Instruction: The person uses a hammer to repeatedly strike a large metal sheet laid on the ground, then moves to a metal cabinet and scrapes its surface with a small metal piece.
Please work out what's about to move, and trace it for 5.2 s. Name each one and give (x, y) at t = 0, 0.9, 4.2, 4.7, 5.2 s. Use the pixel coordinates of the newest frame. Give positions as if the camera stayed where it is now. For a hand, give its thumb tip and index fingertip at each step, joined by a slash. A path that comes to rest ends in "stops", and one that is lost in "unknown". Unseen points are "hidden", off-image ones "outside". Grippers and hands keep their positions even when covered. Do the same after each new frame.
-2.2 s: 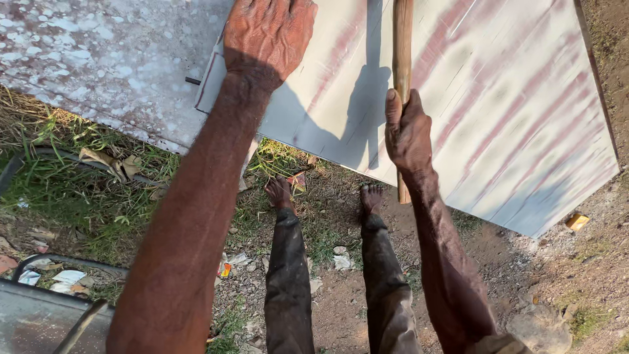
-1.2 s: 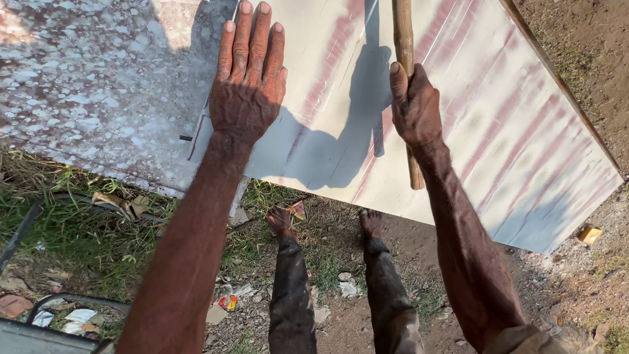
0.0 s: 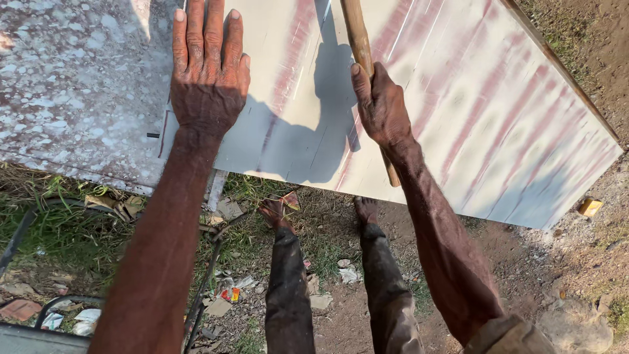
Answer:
wooden-handled ball-peen hammer: (361, 54) (406, 54) (358, 247) (382, 198) (399, 157)
left hand: (245, 65)/(232, 20) (307, 46)/outside (287, 53)/(270, 13) (328, 107)/(317, 58) (324, 109)/(320, 62)
right hand: (356, 71)/(365, 92) (402, 67)/(401, 86) (354, 257)/(349, 262) (379, 212)/(371, 217) (395, 173)/(385, 182)

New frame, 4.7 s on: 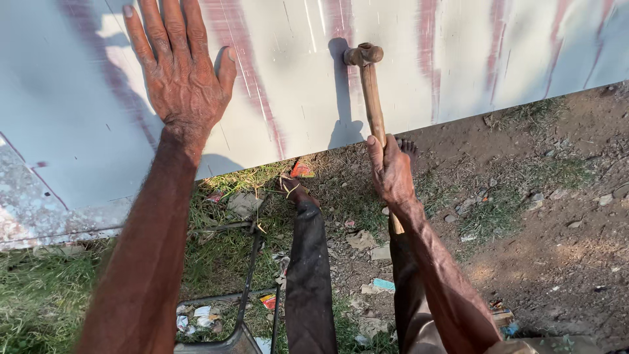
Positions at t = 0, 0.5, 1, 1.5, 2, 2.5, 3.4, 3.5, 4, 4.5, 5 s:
wooden-handled ball-peen hammer: (376, 126) (371, 66) outside outside outside outside outside outside (432, 43) (423, 114) (412, 157)
left hand: (233, 52)/outside (233, 57)/(188, 1) (234, 66)/(192, 12) (236, 69)/(195, 16) (225, 68)/(188, 17) (223, 69)/(190, 15) (219, 66)/(188, 15) (219, 68)/(183, 14) (212, 70)/(175, 16) (215, 64)/(176, 14) (191, 71)/(164, 13)
right hand: (374, 144)/(375, 152) (369, 90)/(372, 104) outside/(383, 9) outside/(379, 3) outside/(410, 6) outside/(414, 5) outside/(440, 8) outside/(444, 28) (420, 69)/(423, 54) (418, 118)/(412, 129) (410, 162)/(401, 172)

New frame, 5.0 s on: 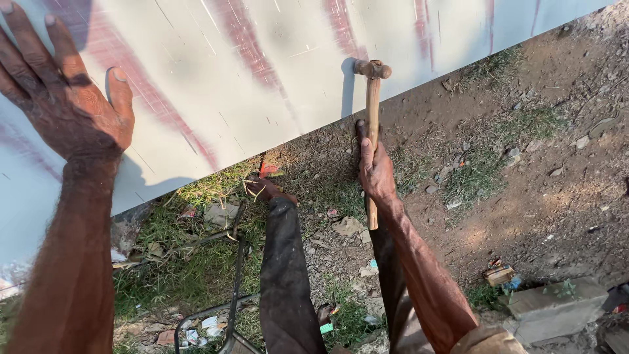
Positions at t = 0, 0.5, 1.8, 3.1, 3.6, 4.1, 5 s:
wooden-handled ball-peen hammer: (372, 133) (412, 153) (400, 25) outside outside (455, 59) (479, 81)
left hand: (105, 85)/(51, 26) (220, 37)/outside (257, 37)/outside (264, 49)/outside (262, 43)/outside (359, 28)/outside (367, 2)/outside
right hand: (370, 139)/(366, 150) (408, 155)/(399, 169) (400, 43)/(390, 60) outside outside/(414, 16) (456, 64)/(447, 84) (476, 90)/(459, 103)

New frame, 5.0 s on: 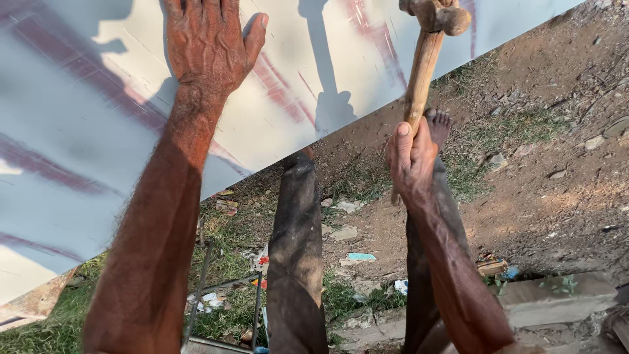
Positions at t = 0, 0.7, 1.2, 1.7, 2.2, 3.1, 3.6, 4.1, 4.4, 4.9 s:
wooden-handled ball-peen hammer: (415, 106) (427, 137) (412, 139) (436, 67) outside (422, 85) (444, 87) (447, 73) (447, 41) (419, 66)
left hand: (255, 23)/outside (247, 31)/outside (243, 22)/outside (247, 26)/outside (262, 30)/outside (245, 25)/outside (229, 37)/outside stops
right hand: (403, 124)/(397, 128) (414, 156)/(404, 161) (401, 152)/(396, 155) (428, 86)/(416, 98) outside (419, 94)/(407, 104) (432, 96)/(415, 104) (435, 82)/(421, 93) (437, 43)/(419, 61) (415, 84)/(402, 94)

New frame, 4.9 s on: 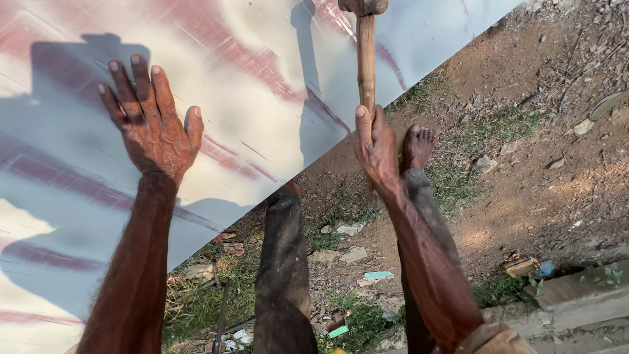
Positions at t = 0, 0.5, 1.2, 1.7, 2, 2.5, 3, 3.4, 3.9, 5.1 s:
wooden-handled ball-peen hammer: (368, 98) (416, 125) (406, 106) (433, 65) (411, 28) outside outside outside outside outside
left hand: (194, 113)/(151, 74) (293, 76)/(272, 28) (290, 81)/(271, 33) (295, 79)/(274, 35) (296, 78)/(278, 32) (305, 82)/(286, 35) (309, 80)/(290, 35) (308, 83)/(290, 37) (309, 83)/(292, 36) (301, 84)/(286, 40)
right hand: (363, 117)/(362, 123) (413, 146)/(405, 148) (403, 118)/(398, 126) (423, 69)/(417, 76) (408, 36)/(400, 54) outside outside outside outside outside

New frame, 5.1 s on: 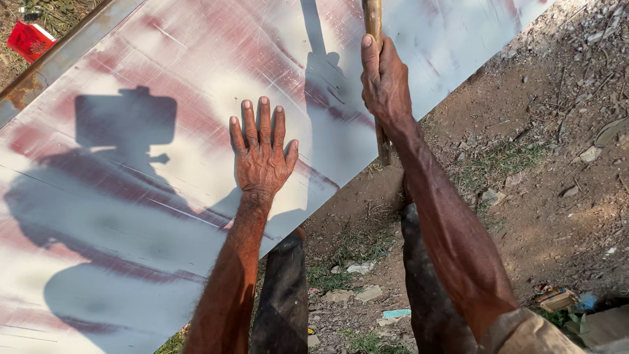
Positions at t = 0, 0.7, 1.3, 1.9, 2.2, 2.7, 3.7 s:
wooden-handled ball-peen hammer: (374, 29) (429, 139) (423, 121) (448, 74) (432, 39) (413, 57) outside
left hand: (296, 142)/(278, 107) (330, 97)/(312, 61) (330, 100)/(312, 64) (330, 102)/(315, 63) (331, 106)/(316, 67) (329, 105)/(315, 67) (337, 113)/(322, 75)
right hand: (368, 44)/(366, 66) (426, 152)/(418, 157) (418, 124)/(411, 130) (439, 83)/(430, 94) (419, 48)/(414, 60) (413, 73)/(406, 86) outside

